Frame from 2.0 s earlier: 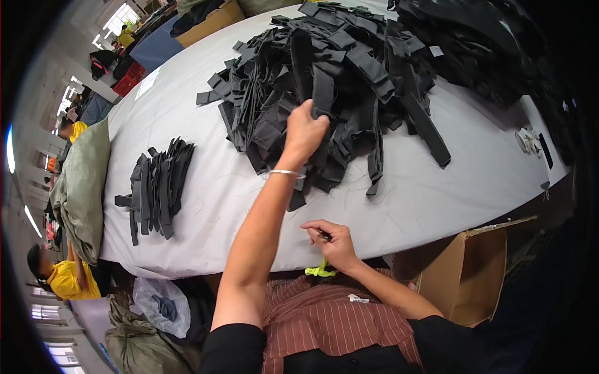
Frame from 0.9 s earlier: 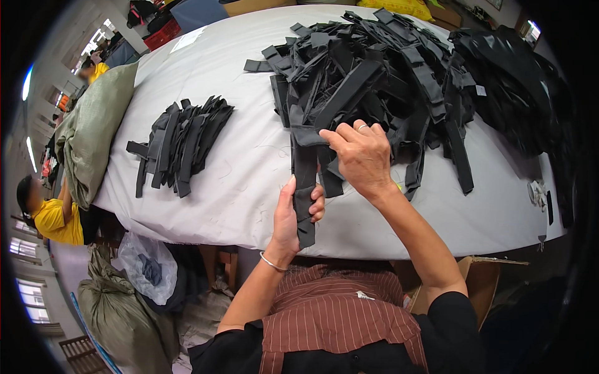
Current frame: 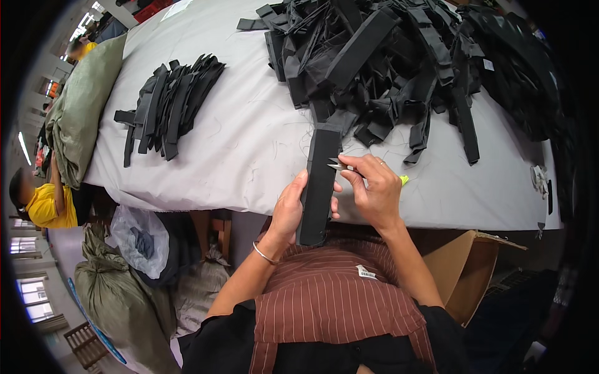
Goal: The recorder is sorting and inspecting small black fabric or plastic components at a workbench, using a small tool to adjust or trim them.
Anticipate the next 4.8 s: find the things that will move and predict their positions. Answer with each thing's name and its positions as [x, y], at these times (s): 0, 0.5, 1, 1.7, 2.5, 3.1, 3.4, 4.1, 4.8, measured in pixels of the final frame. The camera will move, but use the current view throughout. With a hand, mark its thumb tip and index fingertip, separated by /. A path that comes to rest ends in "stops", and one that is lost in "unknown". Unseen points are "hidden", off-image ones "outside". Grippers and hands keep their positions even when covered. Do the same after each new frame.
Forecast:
black sewn fabric strip: [319, 183] [316, 186] [325, 191] [293, 151] [320, 154] [320, 167] [321, 166] [314, 161] [314, 173]
black thread snips with neon ribbon: [349, 168] [353, 170] [365, 167] [353, 172] [335, 179] [360, 152] [361, 152] [336, 200] [354, 195]
left hand: [301, 170]/[329, 180] [301, 176]/[326, 179] [268, 164]/[328, 180] [296, 167]/[307, 156] [325, 185]/[326, 175] [323, 192]/[330, 172] [322, 189]/[328, 172] [319, 180]/[322, 166] [323, 200]/[331, 177]
right hand: [344, 171]/[345, 159] [345, 173]/[347, 161] [349, 165]/[350, 165] [339, 174]/[345, 163] [328, 181]/[333, 174] [349, 151]/[356, 147] [354, 153]/[361, 148] [327, 208]/[331, 194] [345, 196]/[335, 178]

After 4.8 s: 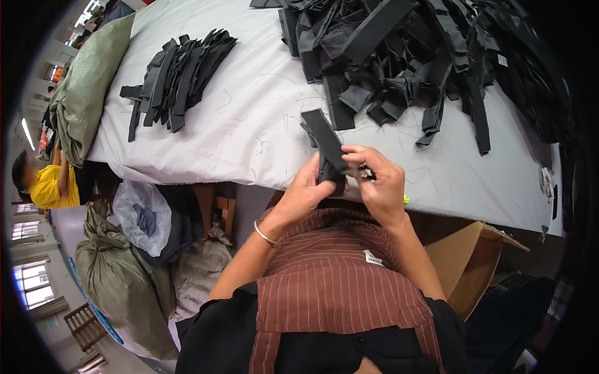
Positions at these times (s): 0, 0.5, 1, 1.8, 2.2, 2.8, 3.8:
black sewn fabric strip: [326, 148] [336, 158] [338, 157] [341, 153] [325, 156] [327, 165] [311, 121]
black thread snips with neon ribbon: [366, 172] [377, 145] [381, 137] [386, 128] [368, 166] [358, 166] [373, 162]
left hand: [334, 175]/[343, 153] [314, 158]/[336, 164] [317, 182]/[333, 160] [329, 177]/[334, 168] [315, 165]/[320, 153] [322, 171]/[326, 161] [304, 160]/[299, 157]
right hand: [356, 173]/[347, 153] [352, 145]/[353, 146] [356, 135]/[358, 142] [362, 130]/[364, 132] [360, 172]/[361, 159] [356, 171]/[361, 160] [359, 169]/[366, 150]

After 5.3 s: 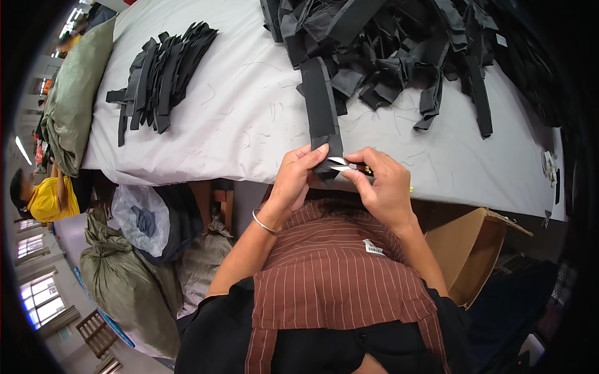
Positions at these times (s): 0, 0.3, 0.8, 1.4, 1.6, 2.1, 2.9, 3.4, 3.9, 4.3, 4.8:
black sewn fabric strip: [321, 117] [323, 113] [318, 120] [319, 121] [325, 126] [348, 169] [331, 154] [320, 184] stops
black thread snips with neon ribbon: [352, 166] [347, 171] [367, 173] [366, 169] [358, 177] [391, 155] [351, 149] [381, 142] [360, 154] [355, 150] [348, 145]
left hand: [322, 146]/[332, 151] [322, 144]/[332, 152] [315, 146]/[330, 150] [318, 146]/[331, 153] [325, 149]/[336, 159] [352, 179]/[355, 136] [334, 161]/[338, 136] [323, 144]/[344, 148] [315, 144]/[329, 143] [319, 146]/[331, 149] [323, 147]/[337, 149]
right hand: [347, 170]/[354, 158] [342, 175]/[350, 167] [358, 174]/[361, 169] [356, 175]/[363, 167] [349, 175]/[350, 166] [368, 151]/[366, 153] [351, 152]/[354, 142] [369, 144]/[375, 133] [356, 159]/[361, 149] [357, 153]/[361, 146] [355, 148]/[355, 140]

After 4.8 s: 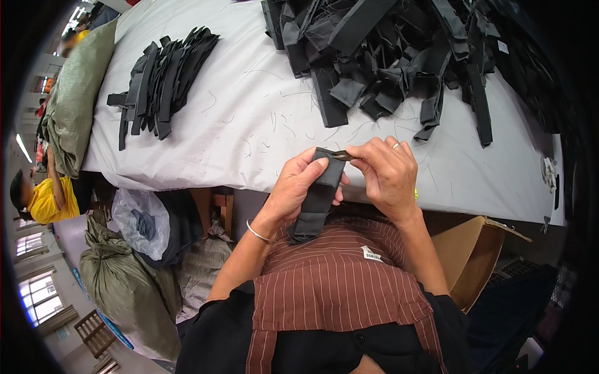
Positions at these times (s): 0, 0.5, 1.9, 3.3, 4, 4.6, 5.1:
black sewn fabric strip: [318, 194] [318, 196] [319, 194] [321, 190] [322, 191] [334, 193] [336, 196]
black thread snips with neon ribbon: [347, 155] [342, 153] [362, 143] [340, 174] [327, 177] [361, 151] [363, 146]
left hand: [323, 157]/[337, 159] [325, 160]/[339, 160] [320, 156]/[327, 142] [303, 138]/[309, 153] [308, 141]/[303, 165] [333, 171]/[319, 154] [302, 154]/[304, 162]
right hand: [354, 159]/[354, 151] [349, 154]/[349, 148] [351, 146]/[355, 141] [339, 174]/[342, 168] [325, 178]/[333, 171] [337, 147]/[338, 147] [340, 148]/[340, 149]

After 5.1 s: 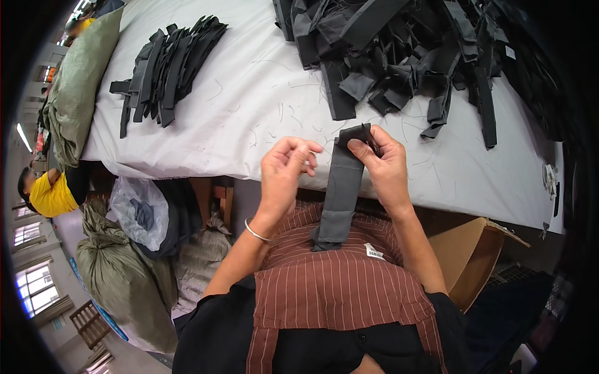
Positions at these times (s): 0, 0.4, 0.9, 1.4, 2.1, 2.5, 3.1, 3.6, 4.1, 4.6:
black sewn fabric strip: [342, 189] [341, 186] [342, 188] [339, 148] [332, 132] [323, 134] [321, 143] [313, 134] [319, 139] [301, 143]
black thread snips with neon ribbon: [371, 140] [369, 140] [373, 141] [381, 160] [375, 234] [340, 216] [341, 213] [341, 202] [347, 203] [347, 200]
left hand: [309, 145]/[311, 154] [327, 160]/[328, 168] [282, 146]/[288, 153] [325, 155]/[316, 155] [309, 154]/[327, 147] [311, 127]/[316, 121] [309, 131]/[304, 125] [316, 130]/[308, 127] [313, 138]/[314, 137] [282, 131]/[295, 131]
right hand: [348, 141]/[348, 142] [346, 141]/[344, 140] [349, 141]/[346, 141] [351, 154]/[356, 145] [367, 217]/[360, 203] [351, 207]/[353, 202] [350, 207]/[353, 200] [353, 199]/[355, 192] [357, 198]/[360, 191] [360, 199]/[354, 186]

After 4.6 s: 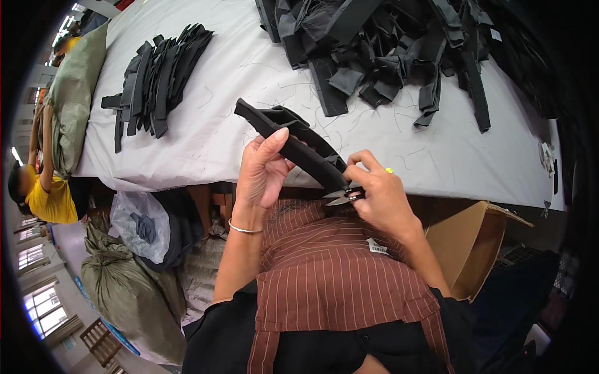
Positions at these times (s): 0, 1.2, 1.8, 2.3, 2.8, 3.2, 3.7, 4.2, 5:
black sewn fabric strip: [295, 142] [306, 157] [295, 153] [295, 151] [300, 153] [302, 154] [301, 158] [293, 158] [312, 161]
black thread snips with neon ribbon: [345, 195] [345, 174] [363, 171] [358, 167] [357, 170] [353, 171] [332, 165] [340, 156] [357, 172]
left hand: [275, 133]/[288, 131] [308, 162]/[311, 149] [300, 167]/[297, 154] [311, 172]/[304, 147] [316, 178]/[310, 152] [315, 179]/[309, 151] [315, 185]/[307, 155] [313, 180]/[306, 149] [305, 169]/[312, 141]
right hand: [359, 193]/[351, 181] [338, 174]/[329, 156] [352, 179]/[348, 157] [353, 174]/[352, 158] [352, 173]/[354, 166] [352, 175]/[353, 165] [335, 167]/[337, 162] [340, 158]/[344, 157] [333, 177]/[335, 177]

